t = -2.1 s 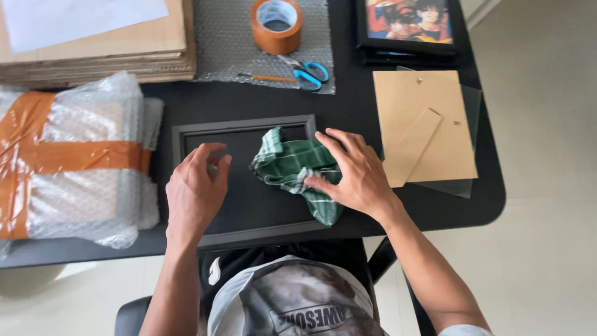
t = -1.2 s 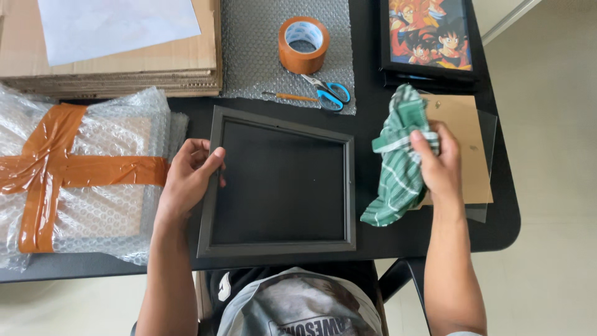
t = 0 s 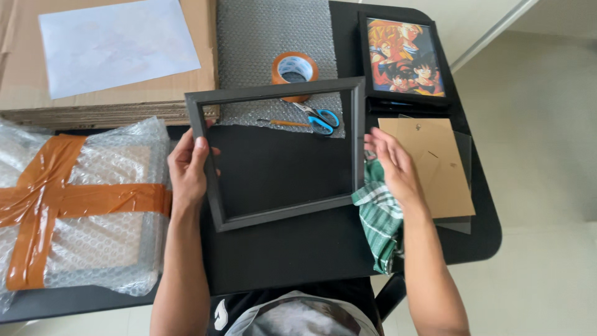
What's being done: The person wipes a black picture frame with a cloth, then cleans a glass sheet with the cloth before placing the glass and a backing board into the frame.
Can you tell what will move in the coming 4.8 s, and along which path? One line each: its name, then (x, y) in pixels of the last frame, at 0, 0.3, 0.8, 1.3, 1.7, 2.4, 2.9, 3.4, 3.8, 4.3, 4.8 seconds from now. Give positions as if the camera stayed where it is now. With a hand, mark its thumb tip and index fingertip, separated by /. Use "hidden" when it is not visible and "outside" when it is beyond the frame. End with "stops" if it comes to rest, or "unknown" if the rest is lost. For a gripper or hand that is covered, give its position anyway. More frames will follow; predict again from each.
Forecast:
empty black picture frame: (283, 151) (276, 154) (287, 147) (285, 148) (293, 149) (295, 145) (298, 146) (293, 144) (293, 150) stops
left hand: (204, 139)/(207, 123) (197, 139)/(202, 124) (212, 142)/(208, 120) (210, 148)/(203, 120) (219, 151)/(208, 118) (216, 158)/(206, 124) (229, 157)/(223, 139) (221, 152)/(217, 132) (227, 149)/(220, 130) stops
right hand: (374, 147)/(375, 131) (361, 141)/(350, 133) (366, 140)/(355, 130) (361, 144)/(356, 134) (365, 142)/(363, 134) (375, 137)/(362, 125) (375, 137)/(364, 127) (374, 133)/(365, 123) (286, 86)/(281, 77) (286, 97)/(287, 99) (285, 98)/(291, 93)

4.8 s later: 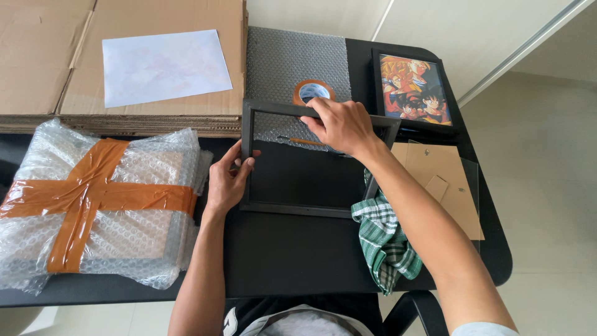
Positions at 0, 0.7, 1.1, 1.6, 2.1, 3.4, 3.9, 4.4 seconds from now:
empty black picture frame: (314, 161) (312, 152) (312, 151) (315, 152) (308, 154) (339, 181) (325, 173) (325, 173)
green plaid cloth: (384, 235) (384, 235) (384, 235) (384, 235) (384, 235) (321, 149) (421, 93) (386, 181)
left hand: (252, 158)/(246, 139) (251, 156)/(243, 140) (249, 155)/(242, 139) (249, 156)/(242, 137) (246, 155)/(241, 139) (286, 169)/(273, 164) (271, 163)/(262, 163) (269, 161)/(258, 158)
right hand: (308, 117)/(313, 113) (306, 219)/(304, 203) (307, 208)/(307, 203) (308, 205)/(307, 200) (383, 188)/(389, 195) (291, 112)/(314, 126) (491, 80)/(473, 66) (465, 163)/(474, 124)

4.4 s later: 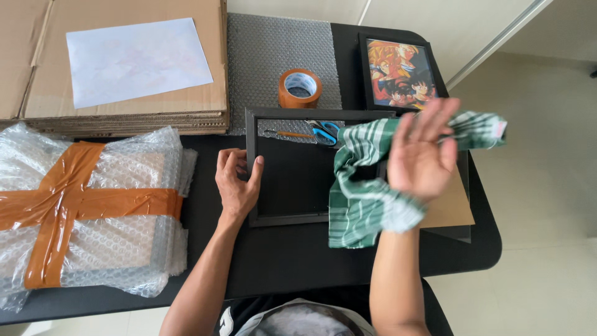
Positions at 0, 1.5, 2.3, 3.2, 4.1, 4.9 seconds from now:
empty black picture frame: (319, 167) (317, 167) (332, 176) (313, 165) (324, 170) (318, 170)
green plaid cloth: (382, 173) (446, 133) (322, 147) (342, 129) (328, 156) (336, 164)
left hand: (261, 157)/(249, 154) (263, 154)/(250, 154) (277, 164)/(264, 159) (261, 158)/(250, 155) stops
right hand: (462, 151)/(471, 111) (479, 126)/(495, 124) (271, 138)/(275, 110) (366, 99)/(378, 81) (354, 121)/(359, 106) (367, 129)/(374, 122)

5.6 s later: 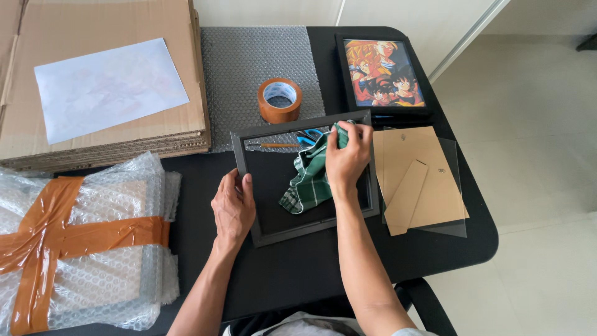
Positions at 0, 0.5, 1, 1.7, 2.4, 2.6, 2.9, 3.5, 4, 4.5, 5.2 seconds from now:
empty black picture frame: (308, 177) (308, 182) (308, 180) (303, 175) (309, 177) (310, 175) (310, 178) (314, 178) (309, 177) (302, 168) (305, 164)
green plaid cloth: (312, 171) (282, 186) (270, 193) (260, 193) (279, 204) (276, 207) (286, 207) (286, 197) (302, 225) (310, 286) (327, 270)
left hand: (246, 177)/(240, 173) (244, 177)/(239, 175) (236, 178)/(242, 171) (229, 175)/(236, 169) (231, 176)/(240, 168) (234, 176)/(244, 169) (230, 177)/(242, 168) (235, 172)/(251, 163) (241, 172)/(247, 164) (234, 170)/(237, 164) (239, 172)/(242, 166)
right hand: (338, 130)/(341, 126) (276, 153)/(278, 146) (248, 153)/(246, 148) (241, 156)/(240, 149) (265, 183)/(265, 175) (259, 198)/(261, 188) (252, 224)/(253, 214) (245, 192)/(246, 189) (288, 236)/(288, 231) (257, 237)/(255, 230) (321, 216)/(323, 211)

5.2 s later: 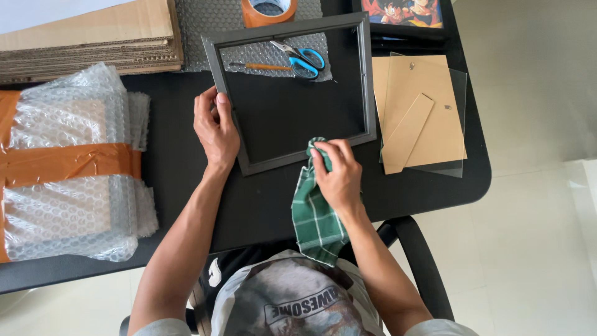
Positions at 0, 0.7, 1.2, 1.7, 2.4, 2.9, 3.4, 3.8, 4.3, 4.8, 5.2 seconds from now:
empty black picture frame: (298, 91) (292, 89) (284, 88) (286, 87) (284, 91) (287, 92) stops
green plaid cloth: (317, 207) (304, 209) (338, 198) (339, 197) (353, 188) (353, 189) (353, 189) (351, 188) (350, 188) (352, 185) (352, 166)
left hand: (219, 95)/(222, 89) (219, 95)/(218, 90) (206, 91)/(207, 85) (206, 92)/(206, 85) (208, 91)/(207, 87) (210, 92)/(208, 87) (216, 92)/(206, 86) (219, 93)/(206, 86) (217, 93)/(204, 85) stops
right hand: (314, 151)/(316, 145) (284, 155)/(285, 150) (349, 137)/(351, 134) (343, 140)/(343, 138) (356, 129)/(365, 122) (358, 138)/(367, 132) (358, 137)/(366, 132) (357, 136)/(366, 132) (357, 137)/(367, 133) (357, 125)/(366, 120) (357, 97)/(368, 92)

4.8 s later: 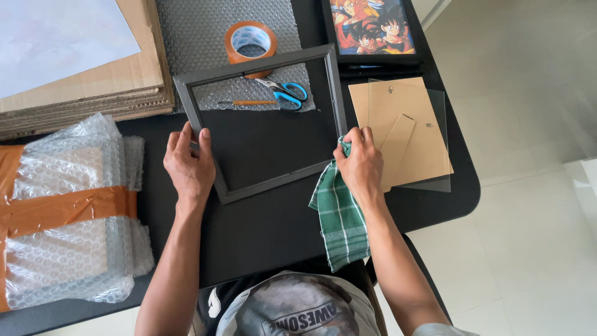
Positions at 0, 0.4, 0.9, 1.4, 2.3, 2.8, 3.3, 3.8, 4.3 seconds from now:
empty black picture frame: (270, 120) (271, 121) (268, 120) (270, 121) (272, 144) (275, 137) (278, 134) (273, 136) (254, 128)
green plaid cloth: (340, 207) (339, 189) (339, 194) (342, 207) (350, 175) (348, 183) (324, 145) (314, 140) (336, 179)
left hand: (204, 131)/(194, 122) (207, 130)/(194, 121) (205, 130)/(194, 122) (205, 130)/(193, 123) (205, 136)/(197, 135) (212, 137)/(205, 137) (214, 138)/(204, 136) (214, 138)/(204, 136) (193, 133)/(186, 132)
right hand: (341, 149)/(348, 144) (338, 124)/(347, 119) (338, 130)/(346, 126) (342, 151)/(350, 147) (351, 112)/(359, 107) (345, 122)/(352, 114) (306, 80)/(310, 72) (312, 69)/(314, 61) (334, 120)/(338, 113)

